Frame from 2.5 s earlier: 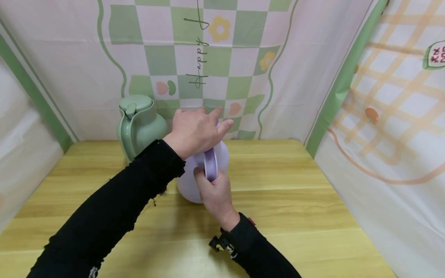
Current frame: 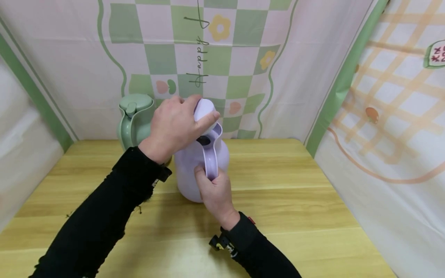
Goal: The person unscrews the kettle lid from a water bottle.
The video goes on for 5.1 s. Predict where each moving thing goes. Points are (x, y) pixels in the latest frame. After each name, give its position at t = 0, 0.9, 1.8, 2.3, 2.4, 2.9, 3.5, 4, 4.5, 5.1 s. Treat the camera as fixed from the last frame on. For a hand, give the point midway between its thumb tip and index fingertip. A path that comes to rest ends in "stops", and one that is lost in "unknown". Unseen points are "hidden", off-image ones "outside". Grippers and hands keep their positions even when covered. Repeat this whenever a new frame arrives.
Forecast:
purple kettle: (201, 163) (201, 163) (210, 156) (221, 152) (223, 151) (230, 147) (239, 144) (243, 140) (246, 138) (246, 138)
purple and white kettle lid: (202, 112) (185, 108) (175, 121) (179, 130) (180, 133) (188, 143) (197, 148) (201, 151) (204, 151) (209, 153)
left hand: (217, 107) (189, 96) (177, 107) (182, 120) (183, 123) (191, 135) (199, 143) (202, 147) (206, 149) (213, 151)
right hand: (210, 176) (211, 173) (223, 164) (236, 158) (237, 157) (245, 153) (253, 148) (258, 146) (261, 144) (262, 144)

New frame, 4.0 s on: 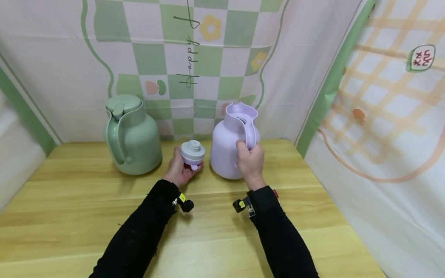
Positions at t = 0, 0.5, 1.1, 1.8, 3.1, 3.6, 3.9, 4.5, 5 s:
purple and white kettle lid: (193, 153) (196, 153) (201, 155) stops
left hand: (193, 149) (197, 151) (205, 152) (207, 152) (212, 166) (213, 167) (213, 167) (205, 162) (198, 156)
right hand: (250, 147) (253, 146) (254, 146) (255, 145) (255, 143) (255, 143) (255, 144) (253, 141) (262, 138)

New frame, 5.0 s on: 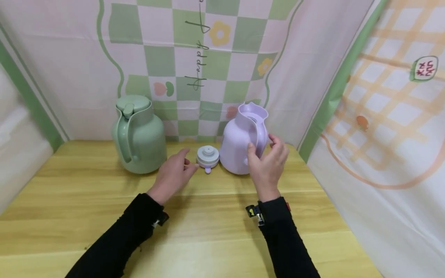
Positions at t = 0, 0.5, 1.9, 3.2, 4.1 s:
left hand: (204, 157) (189, 164) unknown
right hand: (268, 140) (215, 162) unknown

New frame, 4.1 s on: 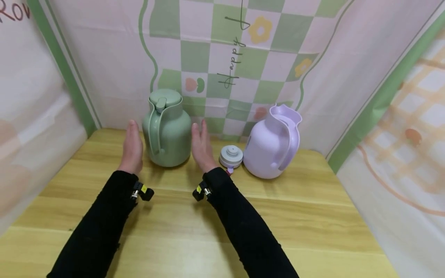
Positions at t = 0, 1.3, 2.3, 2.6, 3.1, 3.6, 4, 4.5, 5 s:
green lidded kettle: (167, 130) (167, 130) (169, 134) (170, 135) (172, 138) (171, 141) (172, 143) (174, 145) (179, 147)
left hand: (139, 120) (148, 119) (154, 126) (155, 123) (158, 126) (171, 138) (171, 141) (176, 144) (182, 148)
right hand: (209, 121) (202, 121) (203, 124) (204, 125) (200, 128) (193, 139) (193, 140) (196, 141) (201, 144)

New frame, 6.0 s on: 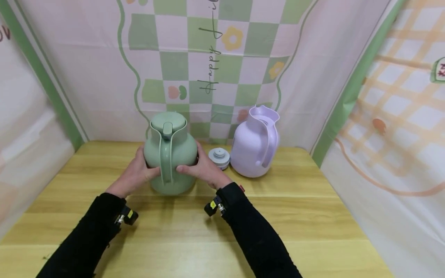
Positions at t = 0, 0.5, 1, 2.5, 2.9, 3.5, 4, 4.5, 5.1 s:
green lidded kettle: (170, 154) (173, 155) (176, 156) (187, 161) (191, 162) (195, 163) (199, 164) stops
left hand: (170, 154) (172, 155) (173, 156) (185, 160) (188, 162) (192, 164) (196, 165) stops
right hand: (192, 149) (195, 151) (198, 152) (209, 158) (213, 159) (217, 162) (220, 164) stops

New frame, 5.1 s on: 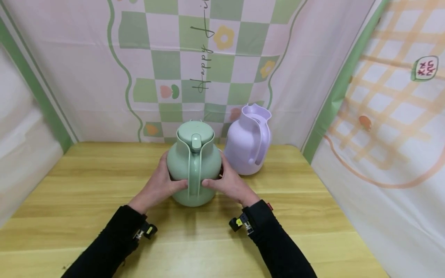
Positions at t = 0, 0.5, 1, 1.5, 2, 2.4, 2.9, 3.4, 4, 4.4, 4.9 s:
right hand: (216, 162) (218, 162) (219, 162) (233, 156) (212, 174) (198, 179) (193, 180) (195, 183) (197, 183) stops

